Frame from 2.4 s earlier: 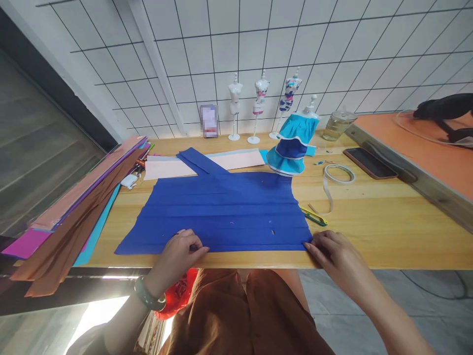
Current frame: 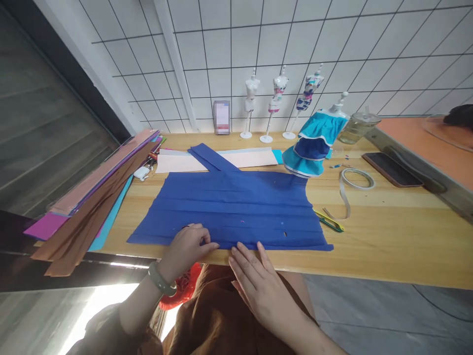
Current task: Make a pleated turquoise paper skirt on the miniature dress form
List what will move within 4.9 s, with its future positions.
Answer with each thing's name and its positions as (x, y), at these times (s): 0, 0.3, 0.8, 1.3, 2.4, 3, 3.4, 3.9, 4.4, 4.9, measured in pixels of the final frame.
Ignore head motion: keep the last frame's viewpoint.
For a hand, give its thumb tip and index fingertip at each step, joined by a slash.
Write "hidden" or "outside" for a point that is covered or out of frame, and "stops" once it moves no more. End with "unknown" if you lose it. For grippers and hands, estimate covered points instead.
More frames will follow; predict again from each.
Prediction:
left hand: (219, 243)/(207, 248) (219, 242)/(207, 248) (219, 242)/(207, 247) (219, 242)/(207, 246) (218, 242)/(206, 247) (218, 242)/(206, 247) (218, 241)/(205, 247) (217, 242)/(208, 242) (215, 242)/(215, 232) (215, 241)/(218, 236)
right hand: (238, 278)/(227, 260) (230, 276)/(227, 253) (237, 272)/(229, 252) (238, 274)/(229, 255) (326, 245)/(324, 238) (324, 250)/(322, 242) (323, 251)/(321, 241) (322, 255)/(311, 243) (309, 258)/(282, 250) (328, 265)/(302, 253)

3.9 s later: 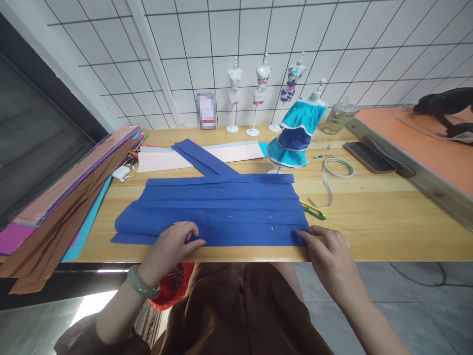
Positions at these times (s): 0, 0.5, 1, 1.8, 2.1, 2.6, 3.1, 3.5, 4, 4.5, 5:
left hand: (205, 240)/(195, 241) (203, 240)/(202, 230) (202, 239)/(205, 234) stops
right hand: (308, 243)/(297, 232) (295, 247)/(269, 243) (313, 253)/(288, 243) (304, 265)/(284, 247) (221, 275)/(213, 253) (244, 272)/(236, 249) (247, 276)/(238, 253) (261, 272)/(253, 247) (310, 257)/(306, 237) (314, 249)/(303, 234) (318, 260)/(306, 247)

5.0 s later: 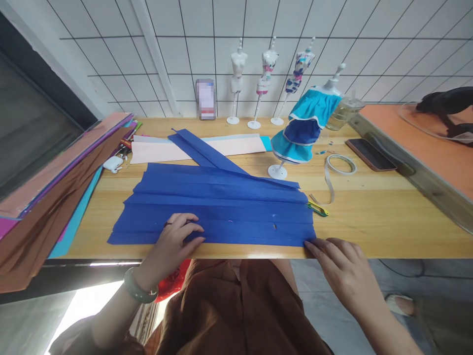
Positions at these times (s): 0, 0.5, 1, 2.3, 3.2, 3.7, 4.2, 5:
large blue pleated paper sheet: (213, 206) (216, 210) (215, 208) (214, 208) (213, 208) (213, 208) (217, 209) (232, 211)
yellow-and-black scissors: (316, 208) (316, 208) (316, 208) (316, 208) (316, 208) (313, 206) (337, 202) (302, 224)
left hand: (202, 236)/(203, 233) (203, 242)/(228, 239) (220, 251)/(242, 244) (220, 249)/(242, 243) (219, 247)/(242, 243) (218, 247)/(242, 243) (214, 248)/(241, 243) (220, 167)/(229, 161)
right hand: (318, 257)/(306, 244) (317, 261)/(305, 247) (317, 260)/(304, 247) (287, 260)/(281, 237) (318, 243)/(312, 230) (321, 218)/(312, 205) (350, 214)/(342, 203) (313, 239)/(307, 222)

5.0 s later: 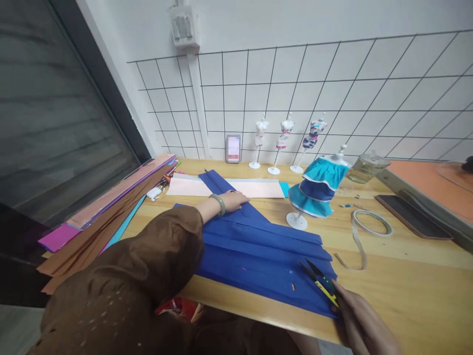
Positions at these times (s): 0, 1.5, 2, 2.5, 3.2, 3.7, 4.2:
large blue pleated paper sheet: (248, 254) hidden (244, 263) (253, 263) (242, 243) stops
narrow folded blue paper strip: (228, 196) hidden (130, 213) (134, 209) stops
yellow-and-black scissors: (327, 289) hidden hidden hidden (364, 280) (389, 282) (387, 285)

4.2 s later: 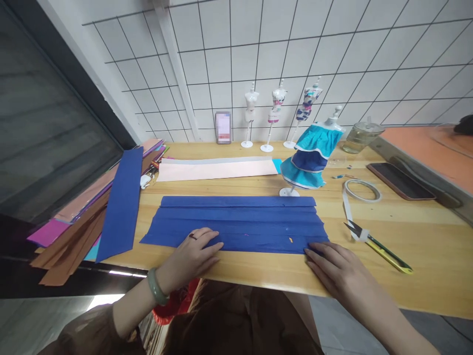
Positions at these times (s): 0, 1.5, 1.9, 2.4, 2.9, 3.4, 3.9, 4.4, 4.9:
large blue pleated paper sheet: (236, 223) (238, 226) (236, 229) (238, 231) (241, 234) stops
left hand: (216, 256)/(223, 245) (226, 261)/(234, 255) (229, 270)/(233, 258) (184, 257)/(184, 247) (156, 253)/(152, 261) (155, 254)/(148, 260) (154, 252)/(146, 260) (146, 252)/(144, 255) (141, 253)/(147, 248)
right hand: (312, 265)/(306, 254) (297, 272)/(285, 259) (244, 284)/(233, 267) (246, 287)/(235, 269) (247, 292)/(237, 269) (250, 294)/(237, 270) (253, 294)/(237, 272) (253, 293)/(237, 272) (252, 288)/(237, 270)

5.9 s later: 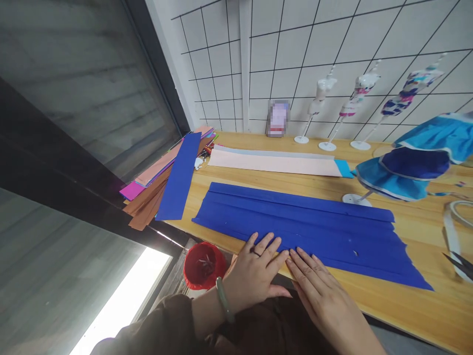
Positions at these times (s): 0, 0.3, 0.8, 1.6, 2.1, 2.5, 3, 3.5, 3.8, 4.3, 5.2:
left hand: (293, 300)/(289, 255) (276, 289)/(275, 247) (233, 253)/(234, 223) (206, 222)/(201, 226) (200, 219)/(200, 218) (205, 226)/(208, 228) (202, 235)/(210, 226) (199, 242)/(209, 226) (203, 245)/(219, 226) (204, 245)/(223, 229) (204, 246)/(222, 228)
right hand: (300, 282)/(285, 262) (301, 282)/(285, 262) (301, 282)/(286, 262) (301, 284)/(286, 263) (302, 283)/(286, 263) (289, 276)/(285, 254) (282, 272)/(281, 253) (282, 272)/(279, 254) (275, 270)/(272, 248) (271, 267)/(271, 250) (233, 270)/(234, 245)

